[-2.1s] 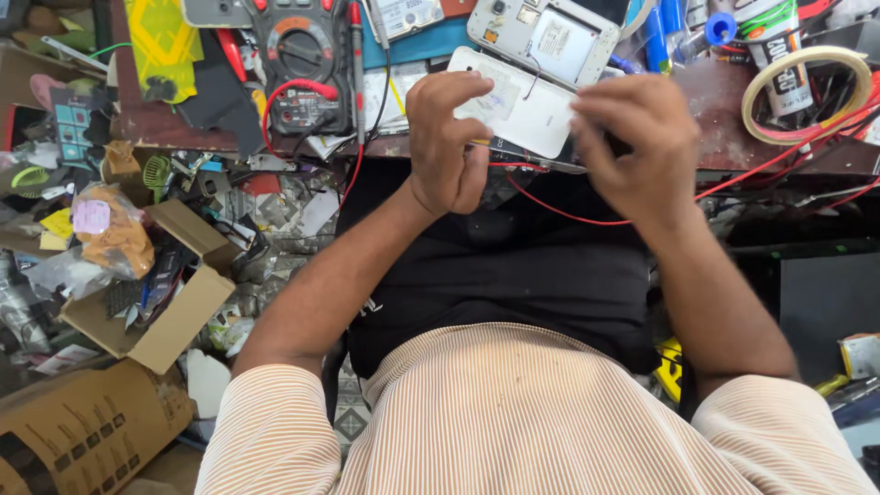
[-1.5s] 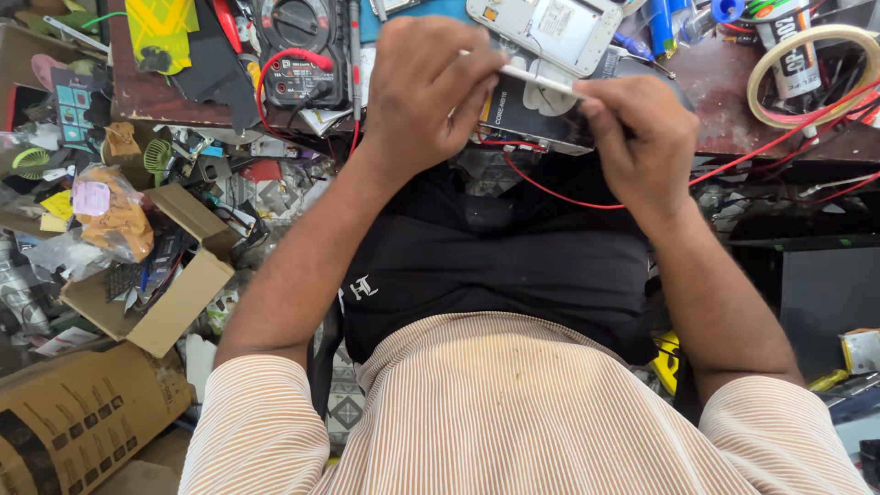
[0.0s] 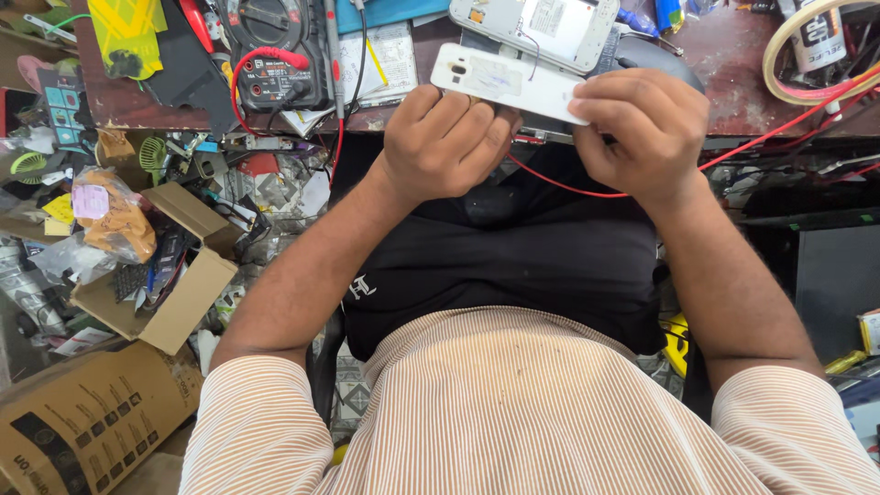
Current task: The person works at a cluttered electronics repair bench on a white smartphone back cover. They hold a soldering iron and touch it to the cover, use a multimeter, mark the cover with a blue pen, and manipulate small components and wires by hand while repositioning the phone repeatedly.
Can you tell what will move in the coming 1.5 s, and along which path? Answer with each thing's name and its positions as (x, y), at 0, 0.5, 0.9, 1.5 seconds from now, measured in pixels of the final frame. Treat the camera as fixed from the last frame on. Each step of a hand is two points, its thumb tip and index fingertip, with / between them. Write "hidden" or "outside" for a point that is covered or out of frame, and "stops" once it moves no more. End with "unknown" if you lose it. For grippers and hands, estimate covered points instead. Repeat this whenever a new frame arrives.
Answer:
white phone back cover: (509, 83) (524, 75) (522, 86) (541, 69)
left hand: (503, 109)/(491, 120) (510, 99)/(498, 111) (504, 131)/(491, 119) (476, 110)/(479, 40)
right hand: (586, 105)/(581, 106) (601, 73)/(611, 68) (599, 111)/(584, 104) (613, 82)/(621, 77)

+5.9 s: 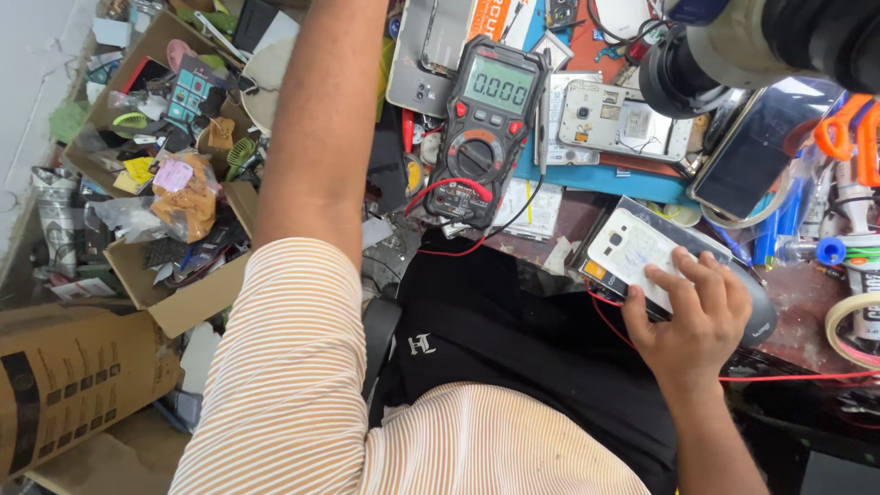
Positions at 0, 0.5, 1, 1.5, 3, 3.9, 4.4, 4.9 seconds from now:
white phone back cover: (643, 257) (646, 258) (636, 250) (654, 254) (619, 239) (629, 253) (634, 256) (639, 255)
right hand: (640, 284)/(654, 274) (644, 285)/(658, 275) (631, 276)/(647, 264) (724, 300)/(721, 299) (652, 282)/(662, 287) (664, 285)/(672, 285) (667, 278)/(672, 278) (656, 263)/(661, 268)

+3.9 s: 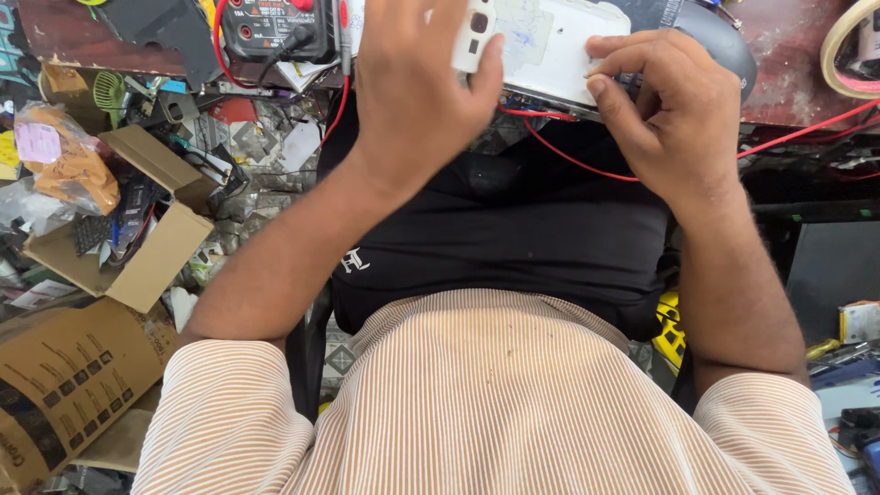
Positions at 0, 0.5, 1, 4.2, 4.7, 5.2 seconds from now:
black soldering iron: hidden hidden hidden hidden outside (645, 140)
left hand: (485, 48)/(465, 1) (538, 95)/(538, 56) (535, 84)/(547, 52) (534, 90)/(528, 76) (530, 91)/(534, 52) (531, 86)/(543, 24)
right hand: (598, 79)/(607, 74) (598, 67)/(604, 63) (582, 51)/(591, 57) unknown

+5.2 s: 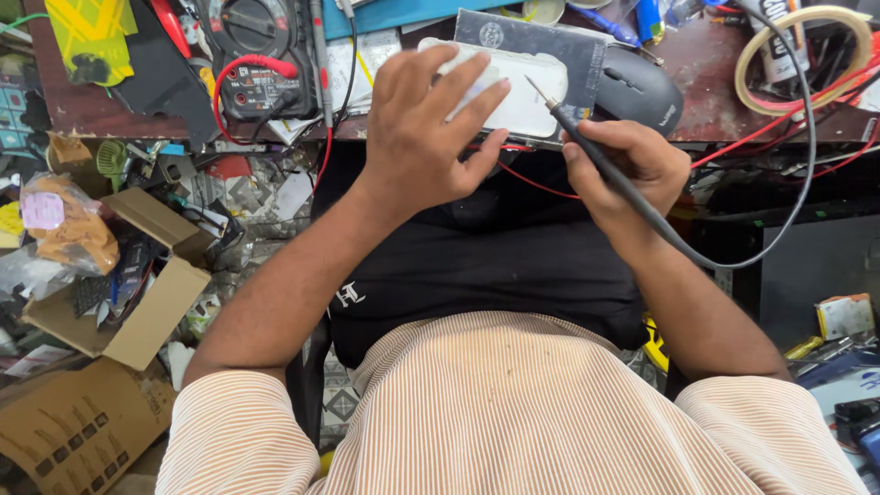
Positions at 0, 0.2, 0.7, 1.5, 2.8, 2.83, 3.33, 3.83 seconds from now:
white phone back cover: (498, 89) (498, 90) (502, 93) (509, 96) (513, 98) (515, 98) stops
black soldering iron: (605, 168) (601, 169) (592, 179) (592, 180) (589, 184) (590, 184) (591, 187) (644, 172)
left hand: (497, 130)/(501, 78) (488, 132)/(488, 37) (493, 138)/(493, 57) (498, 140)/(501, 63) (495, 138)/(500, 83) stops
right hand: (576, 144)/(586, 126) (571, 149)/(582, 133) (561, 159)/(575, 152) (559, 160)/(572, 146) (558, 161)/(571, 147) (559, 162)/(572, 149) (559, 159)/(570, 144) (612, 150)/(635, 139)

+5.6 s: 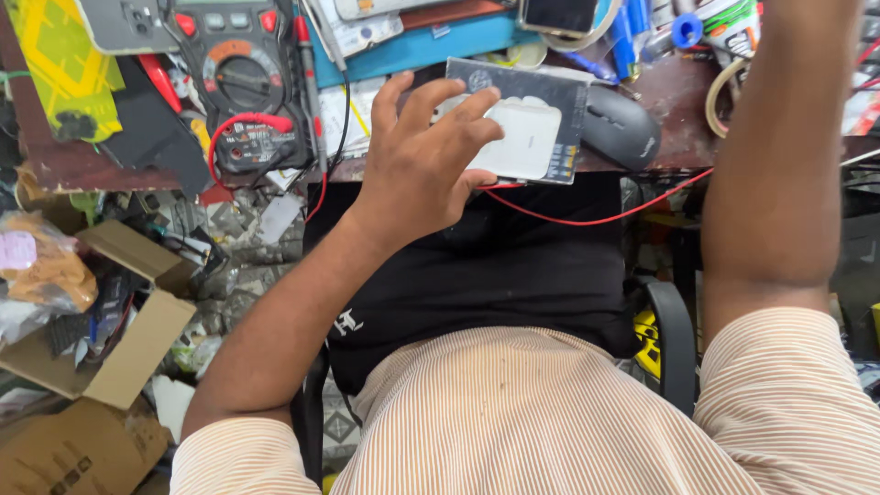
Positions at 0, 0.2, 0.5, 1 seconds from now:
black soldering iron: hidden (723, 134) (597, 233) (578, 239)
left hand: (492, 178)/(494, 133) (493, 183)/(493, 135) (482, 178)/(484, 147) (469, 148)/(486, 145)

